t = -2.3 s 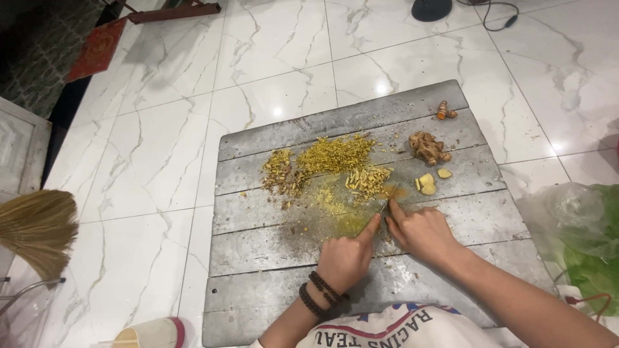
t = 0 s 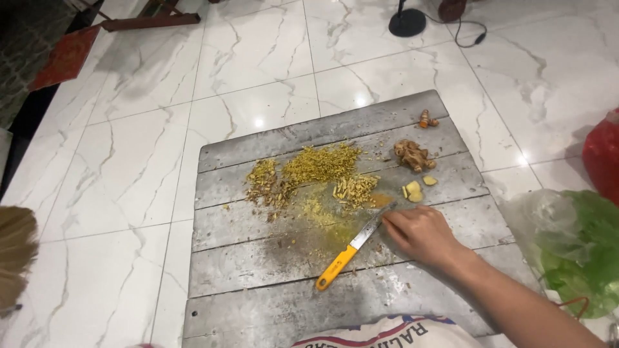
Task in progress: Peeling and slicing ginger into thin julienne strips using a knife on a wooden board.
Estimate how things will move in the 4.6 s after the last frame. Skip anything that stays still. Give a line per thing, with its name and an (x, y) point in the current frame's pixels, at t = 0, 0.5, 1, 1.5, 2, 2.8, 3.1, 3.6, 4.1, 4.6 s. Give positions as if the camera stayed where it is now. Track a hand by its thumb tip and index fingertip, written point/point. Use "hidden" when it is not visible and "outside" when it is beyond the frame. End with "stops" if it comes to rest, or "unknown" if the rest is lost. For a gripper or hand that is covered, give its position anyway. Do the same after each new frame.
yellow-handled knife: (354, 246) (354, 246) (354, 246) (353, 229) (351, 225) (339, 201) (352, 202) (352, 191) (347, 184) (358, 193)
right hand: (386, 222)/(383, 218) (387, 218)/(386, 215) (389, 215)/(387, 211) (392, 216)/(385, 212) (397, 214)/(389, 205) (386, 222)/(380, 218) (385, 228)/(378, 225) (386, 228)/(381, 227) (389, 232)/(383, 231) (383, 232)/(385, 216)

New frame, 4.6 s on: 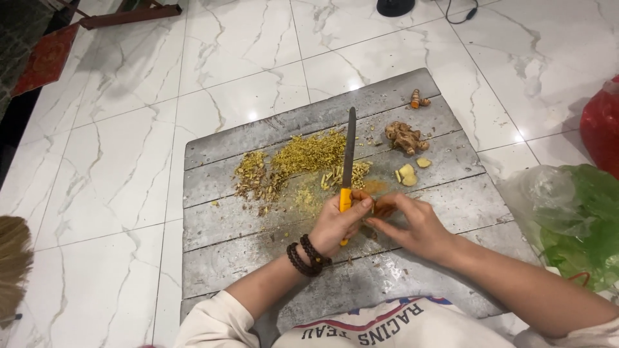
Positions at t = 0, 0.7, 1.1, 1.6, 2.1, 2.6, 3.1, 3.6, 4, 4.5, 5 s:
yellow-handled knife: (346, 182) (352, 211) (352, 217) (352, 213) (351, 215) (349, 212) (351, 213) (351, 212) (353, 212) (351, 215) (351, 218)
thin ginger slice: (373, 207) (376, 188) (376, 190) (370, 196) stops
left hand: (371, 197)/(369, 198) (334, 233)/(352, 202) (339, 241)/(351, 210) (334, 238)/(351, 207) (334, 237)/(356, 208) (329, 234)/(352, 205) (329, 236)/(353, 207) (333, 235)/(355, 210) (334, 234)/(356, 208) (334, 244)/(356, 212) (338, 249)/(353, 211)
right hand: (374, 219)/(375, 204) (377, 202)/(373, 196) (380, 204)/(377, 196) (376, 220)/(377, 198) (378, 216)/(376, 203) (373, 219)/(375, 199) (374, 219)/(378, 198) stops

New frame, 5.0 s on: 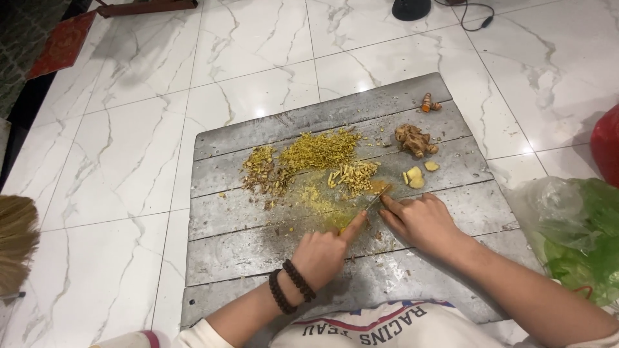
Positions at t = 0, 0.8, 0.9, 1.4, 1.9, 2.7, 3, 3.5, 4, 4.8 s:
thin ginger slice: (381, 195) (377, 190) (376, 190) (381, 190) (379, 191) (383, 188) (381, 190) (385, 183) hidden hidden
bunch of julienned ginger strips: (354, 176) (354, 176) (354, 176) (354, 176) (354, 176) (354, 176) (354, 176) (354, 176) (352, 187) (351, 189)
left hand: (345, 246)/(363, 209) (344, 234)/(362, 203) (344, 239)/(361, 205) (347, 243)/(362, 209) (347, 236)/(361, 205) stops
right hand: (382, 213)/(386, 197) (384, 215)/(382, 188) (382, 216)/(382, 187) (384, 211)/(384, 190) (387, 215)/(384, 193) (383, 211)/(387, 184) (383, 212)/(384, 190) (398, 189)/(393, 182) (328, 175)/(331, 178) (332, 180)/(327, 181)

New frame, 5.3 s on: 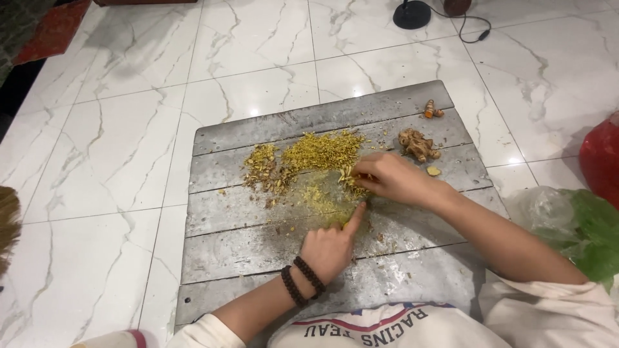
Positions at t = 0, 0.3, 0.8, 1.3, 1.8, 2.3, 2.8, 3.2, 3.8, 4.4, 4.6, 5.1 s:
left hand: (348, 237)/(364, 206) (347, 235)/(358, 200) (346, 237)/(363, 200) (347, 238)/(366, 203) (355, 232)/(367, 205) (352, 234)/(366, 205) (347, 234)/(364, 202) (340, 241)/(362, 207) (336, 244)/(357, 212) (343, 239)/(361, 204) stops
right hand: (361, 184)/(355, 178) (392, 197)/(389, 190) (390, 195)/(391, 191) (388, 196)/(386, 191) (390, 198)/(389, 195) (387, 198)/(386, 193) (387, 198)/(385, 194) (388, 196)/(387, 193) (389, 196)/(389, 194) (388, 195)/(387, 193) (390, 192)/(389, 188) (393, 190)/(390, 186)

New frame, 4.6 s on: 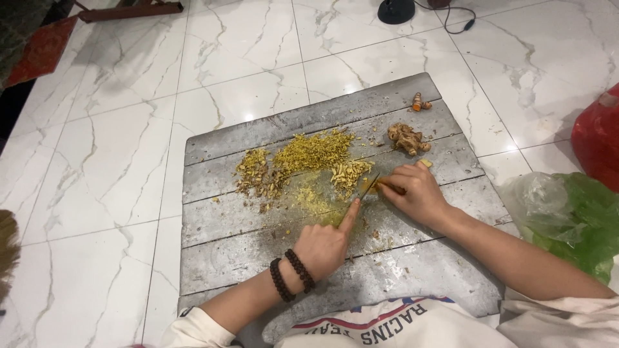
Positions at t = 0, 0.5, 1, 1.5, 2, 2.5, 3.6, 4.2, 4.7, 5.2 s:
right hand: (382, 186)/(381, 182) (385, 184)/(382, 180) (377, 195)/(375, 188) (377, 191)/(374, 186) (389, 189)/(391, 185) (384, 194)/(382, 190) (382, 195)/(386, 192) (384, 195)/(386, 192) (384, 197)/(384, 193) (381, 206)/(384, 192)

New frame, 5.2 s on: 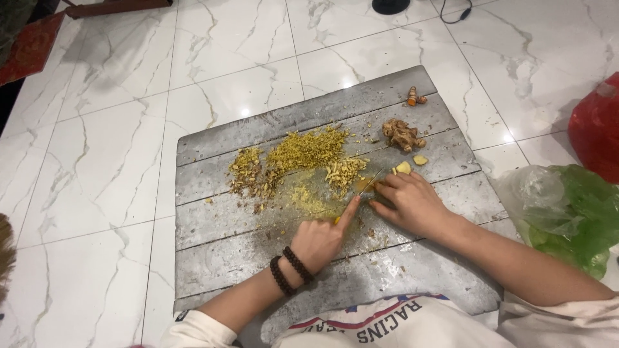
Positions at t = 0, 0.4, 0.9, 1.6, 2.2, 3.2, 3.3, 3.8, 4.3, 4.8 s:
right hand: (375, 204)/(378, 190) (374, 204)/(377, 191) (375, 202)/(379, 191) (375, 198)/(376, 190) (371, 202)/(370, 188) (379, 201)/(374, 195) (379, 200)/(375, 194) (380, 201)/(374, 196) (380, 201)/(378, 198) (382, 203)/(381, 204)

